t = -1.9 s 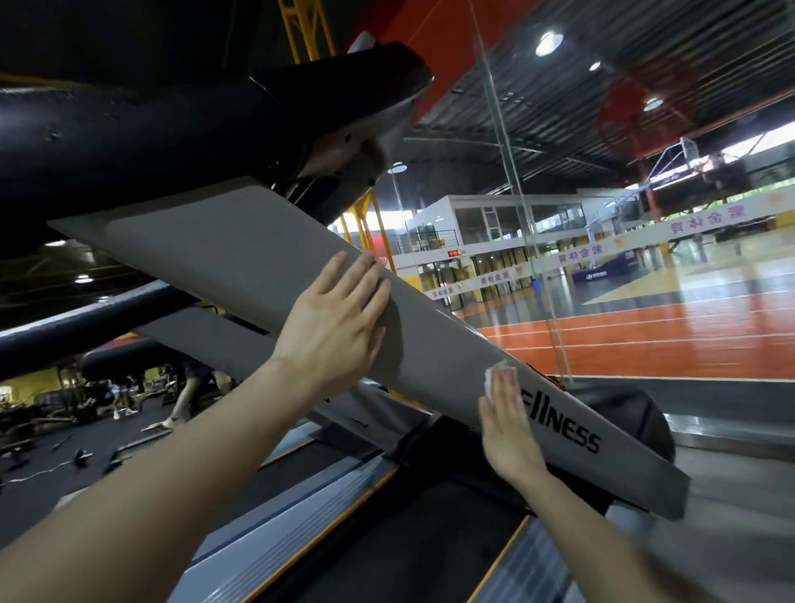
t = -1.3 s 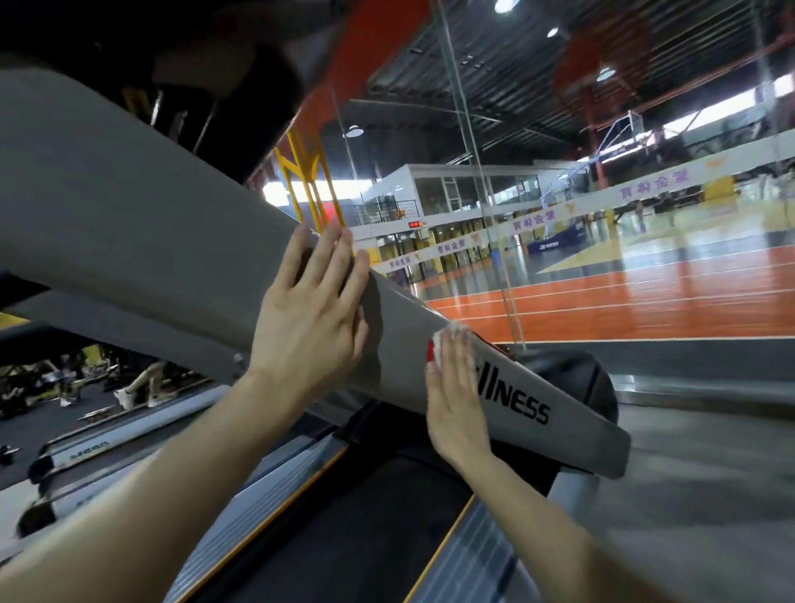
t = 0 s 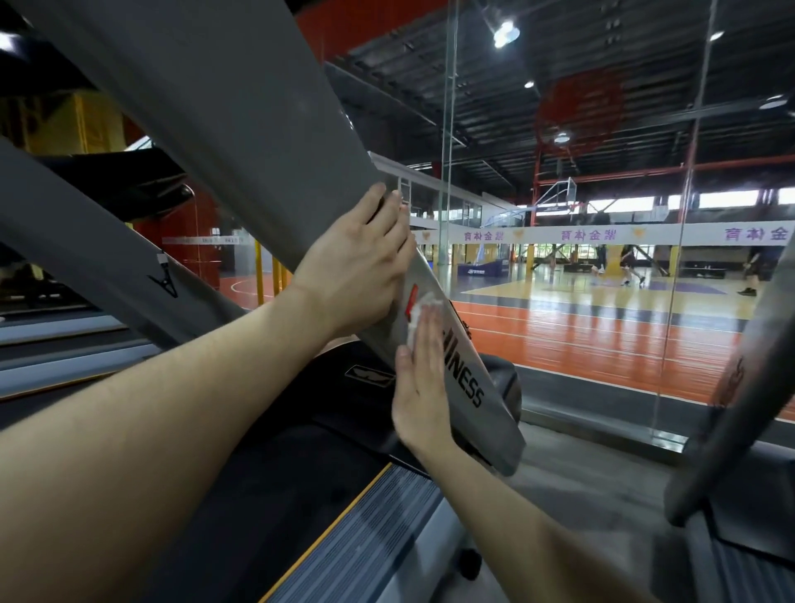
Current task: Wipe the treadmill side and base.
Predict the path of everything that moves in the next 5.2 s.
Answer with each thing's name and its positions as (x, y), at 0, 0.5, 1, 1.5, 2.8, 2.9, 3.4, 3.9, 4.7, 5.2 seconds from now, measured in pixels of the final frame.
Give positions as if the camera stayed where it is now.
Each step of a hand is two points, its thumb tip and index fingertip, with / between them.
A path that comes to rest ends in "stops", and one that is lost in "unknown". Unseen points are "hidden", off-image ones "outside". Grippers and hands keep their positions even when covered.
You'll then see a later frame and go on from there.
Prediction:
white cleaning wipe: (421, 316) (409, 316) (403, 328) (427, 357) (460, 362) (455, 357) (465, 371) (482, 426) (494, 405) (488, 404)
left hand: (410, 257)/(411, 210) (359, 294)/(378, 222) (365, 300)/(377, 222) (374, 386)/(391, 315) (435, 411)/(446, 353) (443, 410)/(453, 354) (443, 402)/(454, 352) (434, 414)/(456, 365) (461, 440)/(474, 396) (498, 417)/(500, 367)
right hand: (405, 342)/(431, 304) (391, 327)/(419, 293) (365, 369)/(409, 313) (401, 403)/(438, 336) (458, 374)/(467, 348) (452, 377)/(462, 347) (464, 393)/(474, 365) (473, 437)/(488, 420) (494, 418)/(499, 402) (489, 427)/(494, 404)

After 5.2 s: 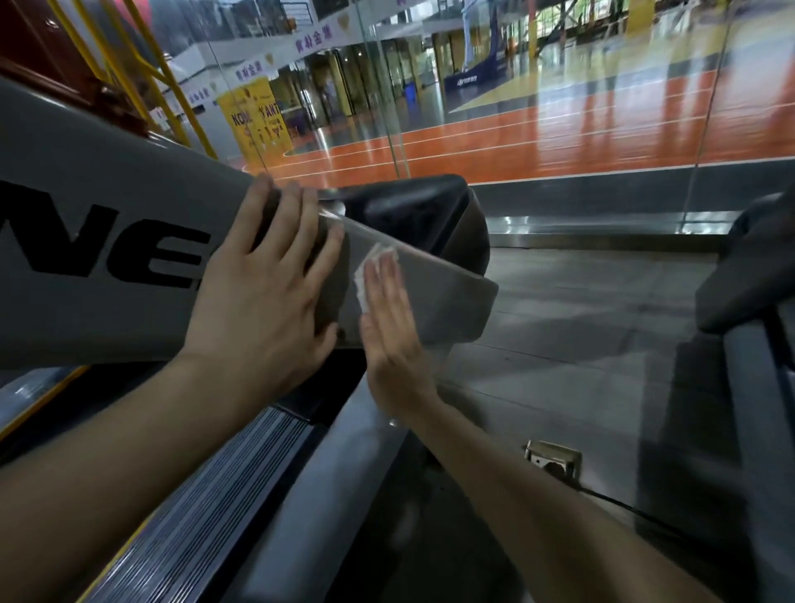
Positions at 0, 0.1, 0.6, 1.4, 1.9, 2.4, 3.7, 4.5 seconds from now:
white cleaning wipe: (370, 271) (427, 297) (443, 356) (457, 273) (482, 298) (470, 330) outside outside
left hand: (355, 304)/(337, 193) (356, 319)/(344, 201) (362, 328)/(356, 224) (415, 335)/(414, 264) (416, 329)/(416, 261) (420, 331)/(417, 260) outside outside
right hand: (379, 311)/(382, 266) (419, 312)/(436, 282) (443, 368)/(443, 341) (459, 284)/(466, 267) (483, 301)/(486, 292) (472, 323)/(461, 327) outside outside

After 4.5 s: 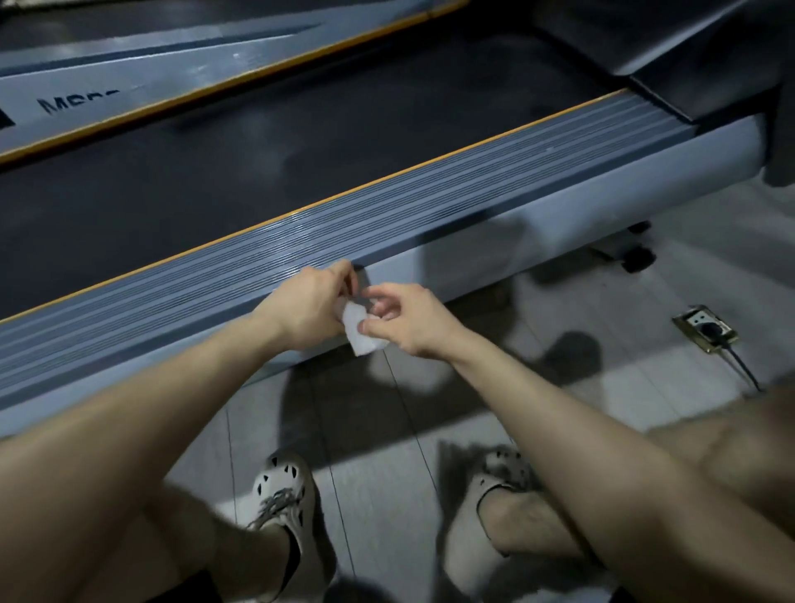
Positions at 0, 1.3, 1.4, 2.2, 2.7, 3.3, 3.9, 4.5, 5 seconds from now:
white cleaning wipe: (360, 326) (484, 275) (528, 251) (348, 297) (364, 322) (378, 304) (402, 282) (299, 314) (311, 316)
left hand: (355, 326)/(347, 295) (410, 243)/(431, 208) (410, 242)/(431, 208) (326, 297)/(352, 243) (306, 302)/(348, 244) (311, 301)/(345, 242) (218, 330)/(239, 275) (179, 388)/(156, 316) (149, 401)/(152, 317)
right hand: (361, 327)/(363, 299) (482, 288)/(497, 266) (517, 273)/(535, 252) (358, 306)/(348, 284) (370, 331)/(366, 313) (382, 309)/(386, 291) (406, 290)/(411, 272) (322, 322)/(306, 325) (364, 320)/(318, 323)

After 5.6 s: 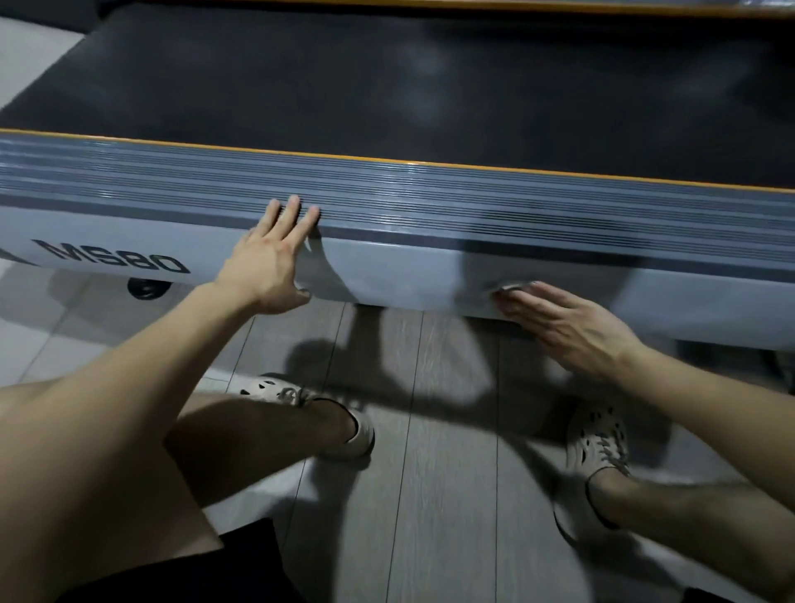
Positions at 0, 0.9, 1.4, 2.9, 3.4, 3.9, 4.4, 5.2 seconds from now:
white cleaning wipe: (507, 291) (362, 281) (432, 303) (277, 240) (243, 238) (196, 247) (234, 255) (230, 279)
left hand: (310, 295)/(313, 200) (321, 301)/(310, 199) (320, 296)/(309, 202) (255, 293)/(250, 273) (279, 298)/(259, 247) (266, 278)/(205, 245) (265, 258)/(237, 248) (257, 266)/(230, 270)
right hand: (540, 327)/(508, 295) (388, 319)/(360, 284) (463, 335)/(434, 308) (317, 268)/(276, 245) (286, 233)/(247, 221) (289, 247)/(265, 211) (278, 222)/(260, 210) (280, 223)/(263, 211)

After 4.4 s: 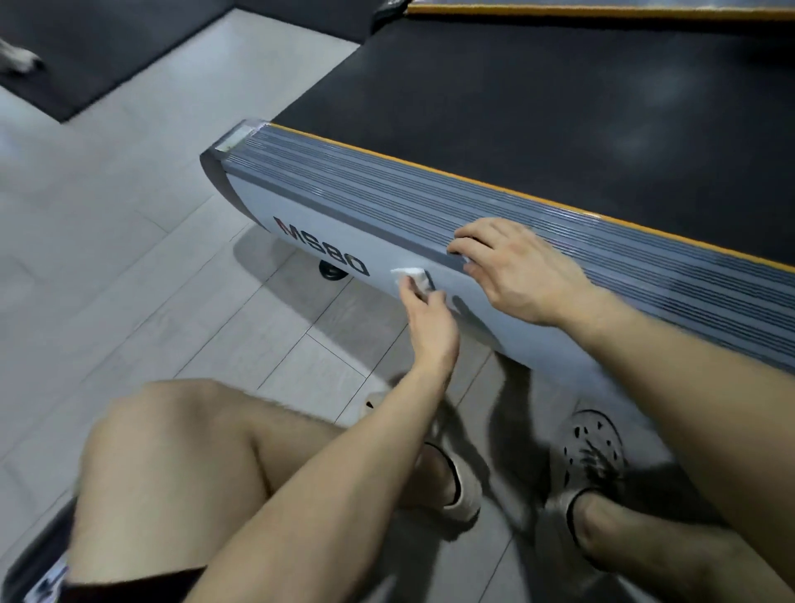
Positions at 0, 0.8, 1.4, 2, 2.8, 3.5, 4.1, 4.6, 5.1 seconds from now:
white cleaning wipe: (414, 281) (401, 296) (339, 245) (314, 219) (328, 237) (287, 213) (248, 199) (301, 244) (323, 255)
left hand: (441, 294)/(418, 273) (429, 293)/(403, 285) (362, 254)/(342, 239) (340, 230)/(319, 207) (360, 250)/(336, 232) (315, 223)/(301, 211) (255, 194)/(259, 191) (305, 237)/(317, 236) (322, 252)/(338, 250)
right hand: (468, 264)/(454, 246) (470, 265)/(456, 247) (392, 237)/(382, 220) (391, 233)/(381, 215) (335, 202)/(338, 179) (295, 193)/(290, 169) stops

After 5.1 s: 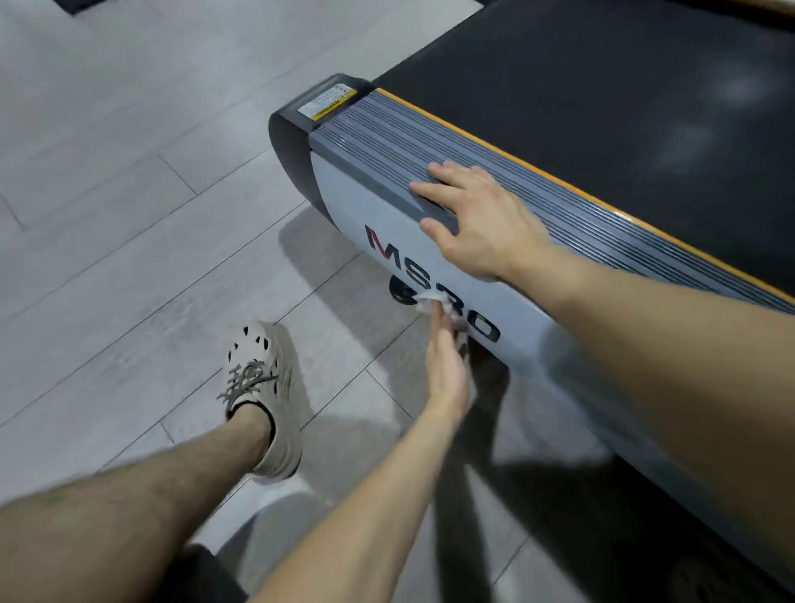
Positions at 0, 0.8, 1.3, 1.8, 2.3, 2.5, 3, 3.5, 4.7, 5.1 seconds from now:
white cleaning wipe: (437, 302) (510, 361) (558, 402) (528, 376) (550, 386) (497, 340) (526, 393) (525, 387) (517, 363) (522, 325)
left hand: (443, 302)/(454, 295) (558, 395)/(516, 339) (595, 450)/(562, 382) (528, 390)/(528, 360) (524, 400)/(578, 330) (466, 354)/(511, 345) (505, 385)/(499, 346) (501, 407)/(486, 375) (497, 347)/(511, 330) (330, 355)/(336, 303)
right hand: (424, 217)/(416, 176) (571, 311)/(561, 259) (571, 310)/(562, 258) (574, 311)/(564, 265) (642, 406)/(588, 384) (711, 339)/(625, 314) (558, 417)/(555, 370) (545, 382)/(552, 389) (512, 381)/(526, 337) (532, 342)/(517, 315)

